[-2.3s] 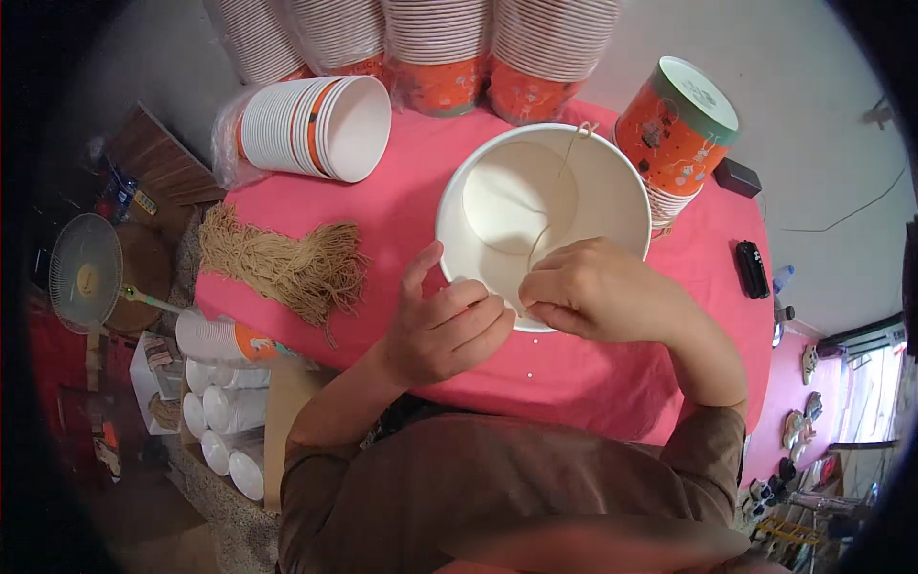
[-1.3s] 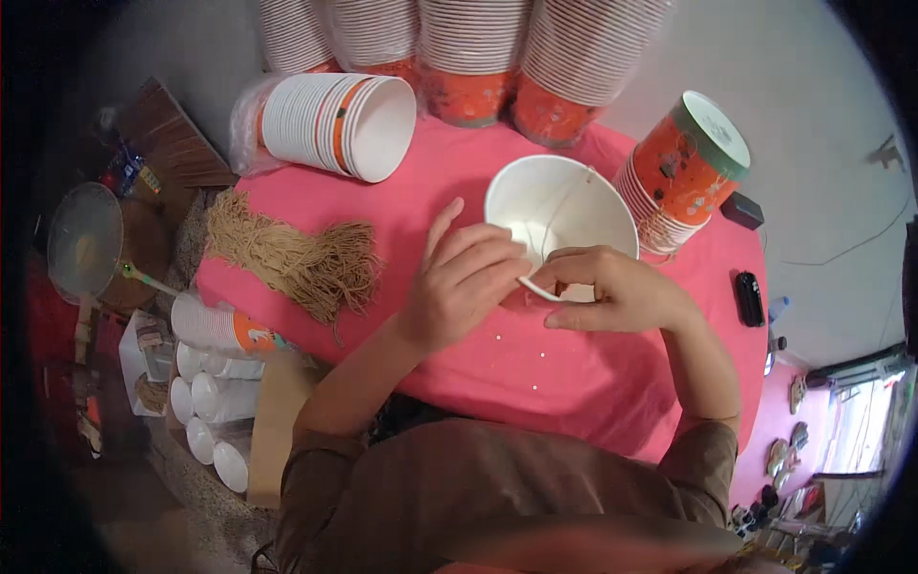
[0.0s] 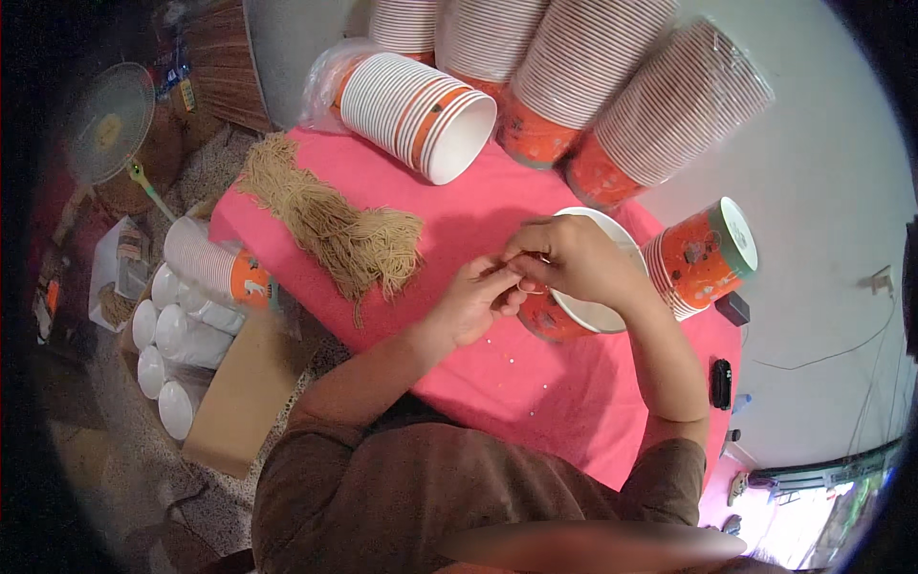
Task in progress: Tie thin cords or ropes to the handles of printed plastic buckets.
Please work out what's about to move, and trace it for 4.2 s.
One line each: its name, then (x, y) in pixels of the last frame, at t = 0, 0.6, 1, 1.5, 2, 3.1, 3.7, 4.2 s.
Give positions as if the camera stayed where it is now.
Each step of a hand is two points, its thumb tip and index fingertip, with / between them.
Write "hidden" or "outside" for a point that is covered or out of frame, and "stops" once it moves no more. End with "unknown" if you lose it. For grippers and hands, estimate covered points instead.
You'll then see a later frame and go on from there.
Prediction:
right hand: (524, 265)/(520, 257) (548, 273)/(536, 259) (546, 275)/(542, 262) (550, 275)/(550, 262) (562, 274)/(558, 256) (538, 273)/(549, 268) (525, 257)/(537, 275) (542, 276)/(543, 266)

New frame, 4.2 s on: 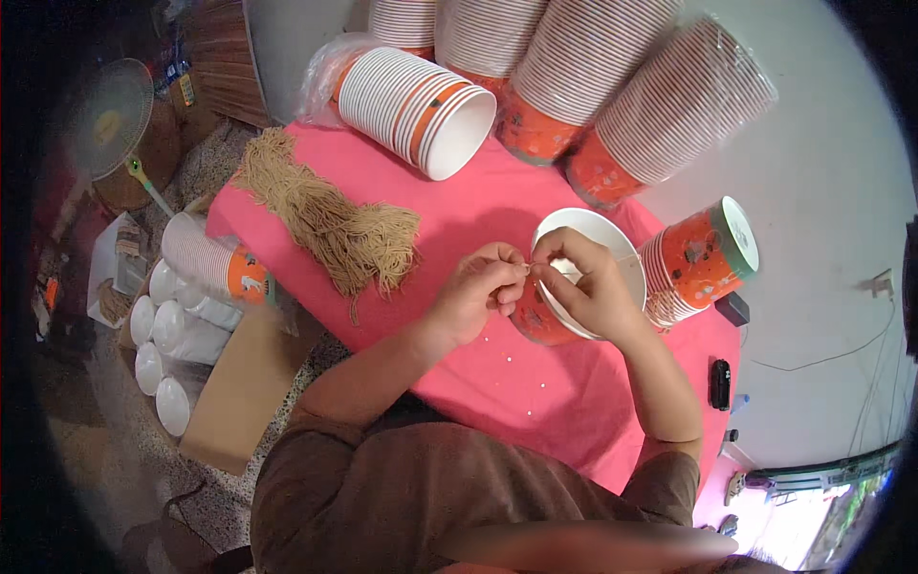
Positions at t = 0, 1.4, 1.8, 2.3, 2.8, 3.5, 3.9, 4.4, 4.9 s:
thin tan cord: (529, 268) (544, 260) (546, 262) (538, 268) (522, 265) (547, 235) (565, 237) (560, 234) (578, 237)
left hand: (517, 266)/(520, 266) (527, 266)/(534, 268) (529, 267)/(531, 267) (515, 276)/(514, 264) (509, 271)/(511, 265) (518, 270)/(522, 263) (529, 270)/(531, 268) (533, 254)/(536, 254) (546, 247)/(549, 246)
right hand: (542, 274)/(543, 264) (561, 253)/(562, 249) (563, 258)/(566, 255) (561, 260)/(561, 258) (543, 277)/(538, 264) (573, 222)/(575, 211) (595, 212)/(597, 205) (577, 223)/(577, 220) (606, 232)/(603, 227)

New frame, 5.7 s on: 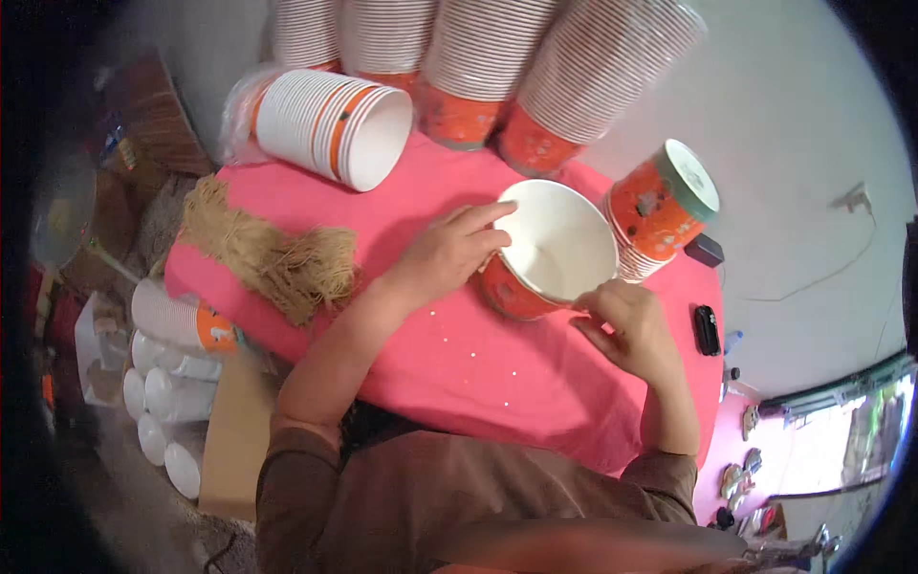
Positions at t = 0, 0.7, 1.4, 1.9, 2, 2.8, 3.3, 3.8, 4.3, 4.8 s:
orange printed bucket: (548, 251) (602, 248) (688, 175) (675, 191) (673, 192) stops
thin tan cord: (542, 297) (541, 170) (696, 213) (668, 232) (662, 234) (640, 242) (633, 240) hidden hidden hidden
orange printed bucket: (379, 139) (379, 139) (379, 139) (379, 139) (379, 139) (379, 139) (379, 139) (379, 139) (392, 131) (430, 169)
left hand: (491, 250)/(506, 236) (500, 189)/(506, 160) (466, 258)/(472, 253) (467, 263)/(473, 257) (466, 263)/(472, 257) (469, 266)/(475, 260) (469, 262)/(474, 256) (434, 180)/(435, 161) (369, 119)/(367, 94) (359, 124)/(353, 94)
right hand: (582, 320)/(586, 303) (644, 311)/(655, 275) (753, 155)/(741, 165) (738, 183)/(724, 185) (735, 186)/(720, 192) (728, 192)/(717, 199) (717, 226)/(689, 235) (507, 239)/(514, 217) (344, 170)/(346, 165) (433, 224)/(444, 214)

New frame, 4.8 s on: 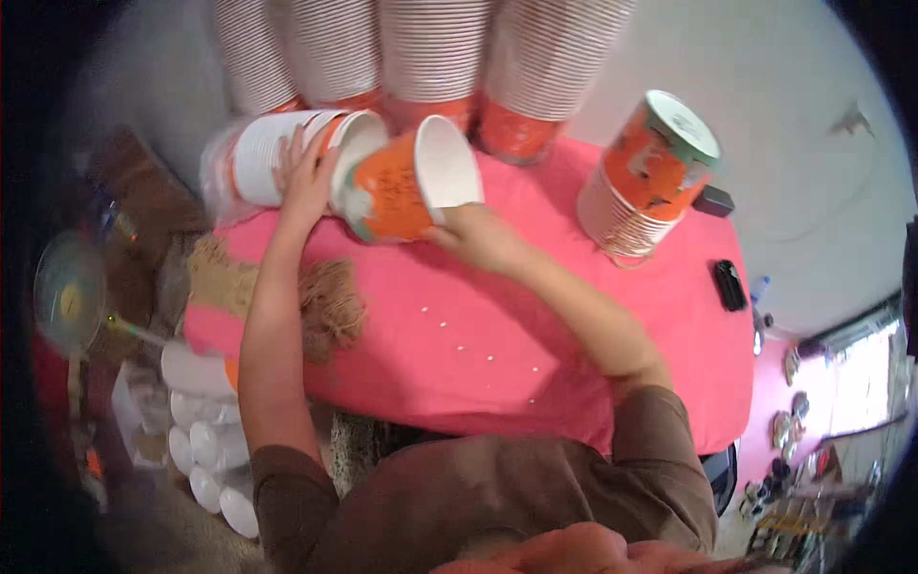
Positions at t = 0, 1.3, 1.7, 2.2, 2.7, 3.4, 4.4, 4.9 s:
orange printed bucket: (412, 184) (522, 240) stops
thin tan cord: hidden hidden (381, 313) (383, 317) (423, 337) (450, 347) (450, 342) (449, 325)
left hand: (335, 154)/(323, 126) (422, 318)/(421, 309) (441, 330)/(438, 323) (444, 337)/(437, 330) (392, 318)/(389, 315) (440, 349)/(434, 343) (447, 343)/(444, 339) (439, 332)/(437, 325)
right hand: (427, 237)/(437, 225) (492, 305)/(493, 290) (466, 347)/(458, 320) (459, 342)/(472, 330) (505, 340)/(501, 324) (530, 303)/(533, 295) (464, 349)/(469, 344) (466, 325)/(465, 316)

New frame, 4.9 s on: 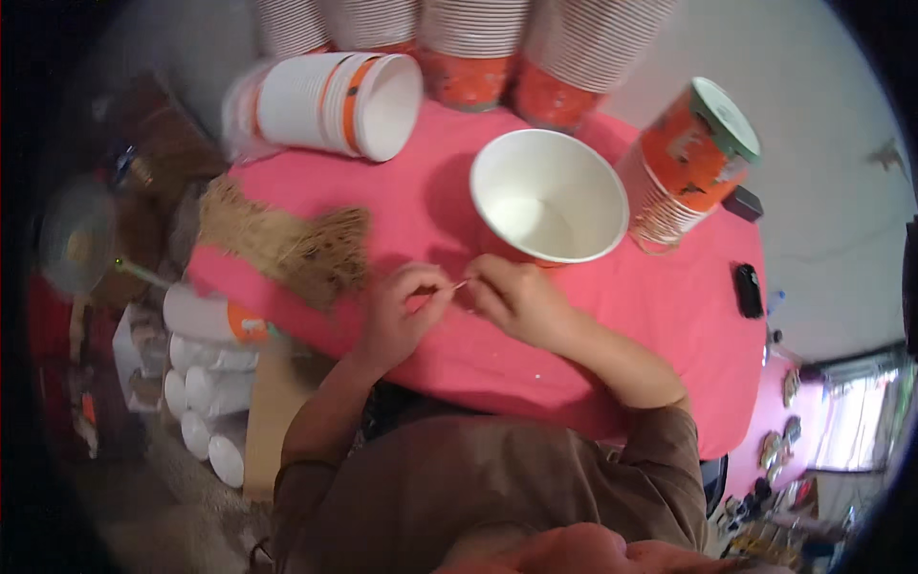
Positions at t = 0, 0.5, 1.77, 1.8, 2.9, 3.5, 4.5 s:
orange printed bucket: (548, 199) (548, 199) (537, 202) (537, 202) (528, 205) (532, 206) (505, 212)
thin tan cord: (458, 286) (400, 289) (392, 278) (392, 278) (461, 252) (450, 245) (470, 236)
left hand: (446, 292)/(445, 285) (480, 331)/(479, 327) (494, 257)/(487, 257) (495, 256)/(488, 256) (434, 280)/(455, 268) (379, 243)/(395, 238) (473, 247)/(484, 245)
right hand: (476, 287)/(475, 278) (548, 328)/(543, 310) (527, 246)/(515, 239) (524, 246)/(513, 240) (580, 243)/(568, 217) (546, 242)/(545, 239) (493, 241)/(488, 223)

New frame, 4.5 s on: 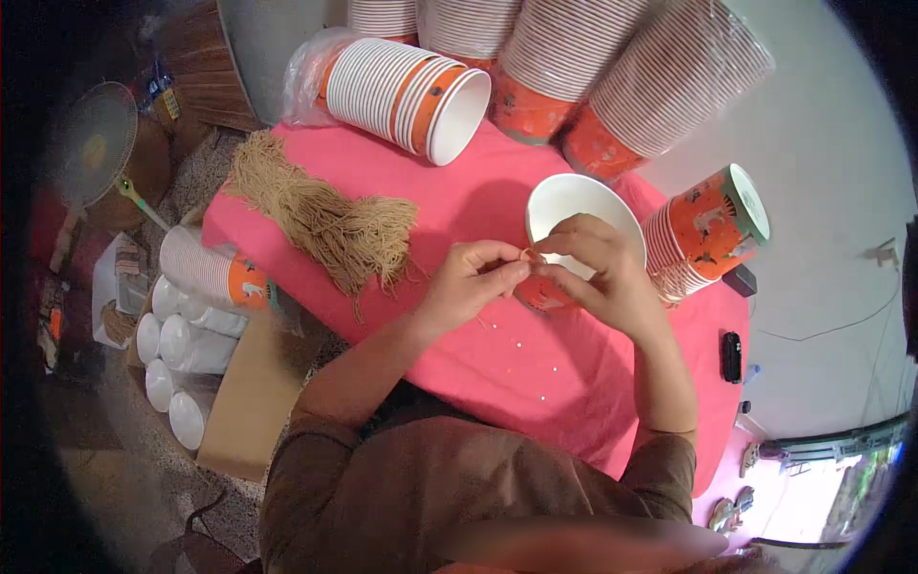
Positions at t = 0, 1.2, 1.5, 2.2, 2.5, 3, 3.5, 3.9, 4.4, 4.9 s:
thin tan cord: (526, 257) (532, 309) (525, 305) (538, 314) (537, 300) (535, 302) (521, 294) (538, 268) (547, 262) (545, 263)
left hand: (523, 267)/(531, 268) (520, 267)/(519, 258) (512, 263)/(511, 258) (515, 261)/(519, 262) (518, 258)/(525, 258) (524, 262)/(531, 254) (504, 260)/(511, 258) (514, 272)/(521, 265) (537, 269)/(537, 256) (519, 270)/(516, 263)
right hand: (550, 266)/(552, 249) (530, 257)/(547, 260) (527, 265)/(547, 258) (541, 268)/(540, 259) (556, 248)/(555, 248) (565, 256)/(569, 255) (586, 258)/(589, 251) (543, 283)/(552, 271) (557, 272)/(563, 268) (564, 266)/(571, 272)

